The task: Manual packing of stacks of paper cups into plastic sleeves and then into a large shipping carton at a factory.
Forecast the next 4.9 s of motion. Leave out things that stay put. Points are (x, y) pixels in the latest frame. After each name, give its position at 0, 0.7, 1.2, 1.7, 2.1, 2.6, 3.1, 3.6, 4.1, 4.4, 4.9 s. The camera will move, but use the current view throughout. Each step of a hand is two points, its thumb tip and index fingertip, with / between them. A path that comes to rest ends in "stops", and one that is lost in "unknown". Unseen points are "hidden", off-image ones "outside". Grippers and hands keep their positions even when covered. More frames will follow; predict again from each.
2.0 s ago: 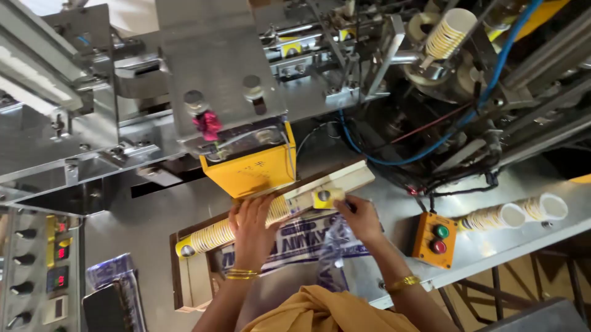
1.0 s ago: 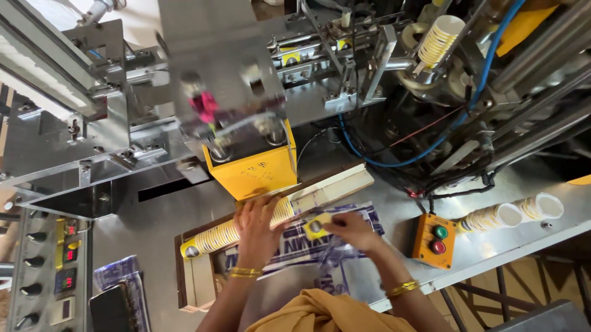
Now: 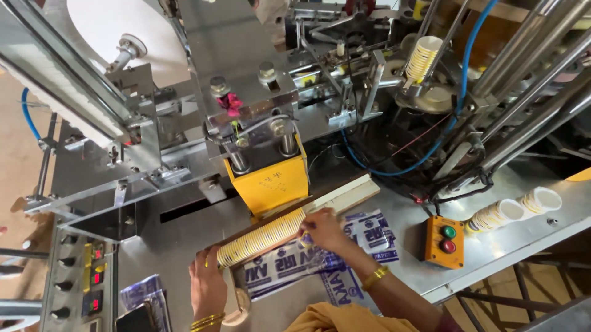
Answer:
long stack of yellow paper cups: (262, 238) (252, 271) (335, 300) (350, 325) outside outside outside outside outside outside outside
clear plastic sleeve with blue print: (342, 284) (289, 287) (371, 237) (360, 232) (383, 303) outside outside outside outside outside outside
left hand: (218, 271)/(217, 247) (230, 248)/(224, 230) (328, 243)/(346, 226) (330, 268)/(328, 247) outside outside outside outside outside outside outside
right hand: (302, 223)/(302, 227) (350, 297)/(344, 297) (373, 219)/(380, 216) (374, 285)/(386, 290) outside outside outside outside outside outside outside

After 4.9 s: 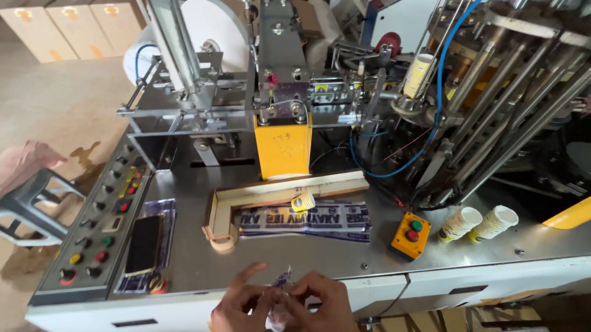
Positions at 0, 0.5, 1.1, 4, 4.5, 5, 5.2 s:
long stack of yellow paper cups: (278, 312) (269, 285) (224, 270) outside outside outside outside
clear plastic sleeve with blue print: (279, 304) (268, 279) (224, 272) outside outside outside outside
left hand: (273, 292)/(272, 285) (244, 255)/(243, 257) (159, 251)/(164, 244) outside outside outside outside
right hand: (286, 299)/(296, 296) (258, 253)/(260, 243) (222, 256)/(236, 251) outside unknown

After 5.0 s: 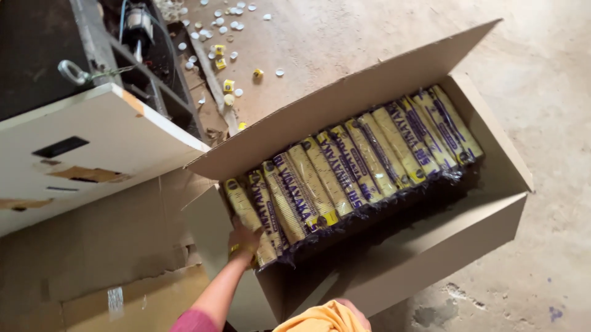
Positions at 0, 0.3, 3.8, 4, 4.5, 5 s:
long stack of yellow paper cups: (249, 221) (257, 207) hidden hidden hidden hidden
clear plastic sleeve with blue print: (249, 221) (257, 207) hidden hidden hidden hidden
left hand: (269, 226)/(242, 216) (264, 216)/(262, 195) outside outside outside outside
right hand: (332, 307)/(331, 297) (320, 264)/(320, 260) outside outside unknown

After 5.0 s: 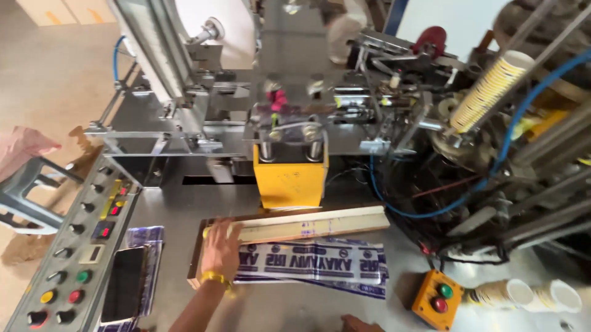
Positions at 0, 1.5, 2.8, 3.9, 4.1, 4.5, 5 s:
clear plastic sleeve with blue print: (307, 264) (331, 275) (270, 258) (300, 275) (311, 267) (294, 283) (301, 298)
left hand: (239, 245)/(241, 224) (296, 273)/(293, 267) (190, 228)/(196, 230) (240, 254)/(235, 256) (295, 301)/(285, 292) (292, 293)/(286, 286) (298, 297)/(298, 290)
right hand: outside/(352, 322) (373, 253)/(370, 247) (365, 282)/(367, 275) (382, 308)/(396, 299) (292, 304)/(302, 279) (307, 309)/(308, 299) (314, 299)/(314, 294)

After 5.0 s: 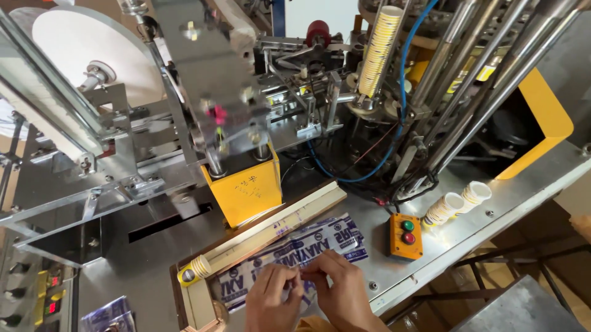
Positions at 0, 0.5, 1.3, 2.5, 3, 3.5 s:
clear plastic sleeve with blue print: (300, 275) (313, 268) (429, 262) hidden hidden hidden
long stack of yellow paper cups: (379, 53) (379, 53) (379, 53) (396, 23) outside (396, 121)
left hand: (297, 279)/(294, 272) (319, 329)/(326, 306) (249, 322)/(248, 294) (400, 43)/outside (377, 4)/outside (374, 141)/(362, 107)
right hand: (310, 273)/(309, 267) (347, 240)/(344, 238) (442, 242)/(438, 238) unknown

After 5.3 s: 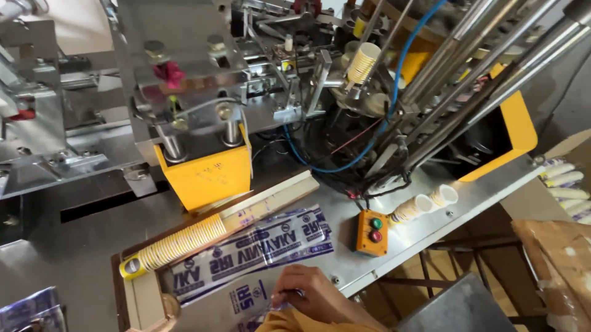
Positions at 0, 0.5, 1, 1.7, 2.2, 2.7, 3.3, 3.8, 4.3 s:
clear plastic sleeve with blue print: (235, 302) (237, 312) (252, 304) (250, 268) (299, 278) (407, 325) (324, 314) (318, 282) (318, 278)
right hand: (276, 298)/(276, 296) (270, 312)/(274, 309) (295, 272)/(289, 267) (273, 249)/(275, 243) (348, 253)/(344, 246) (483, 302)/(473, 295) (336, 302)/(332, 301) (311, 251)/(311, 249) (313, 243)/(309, 241)

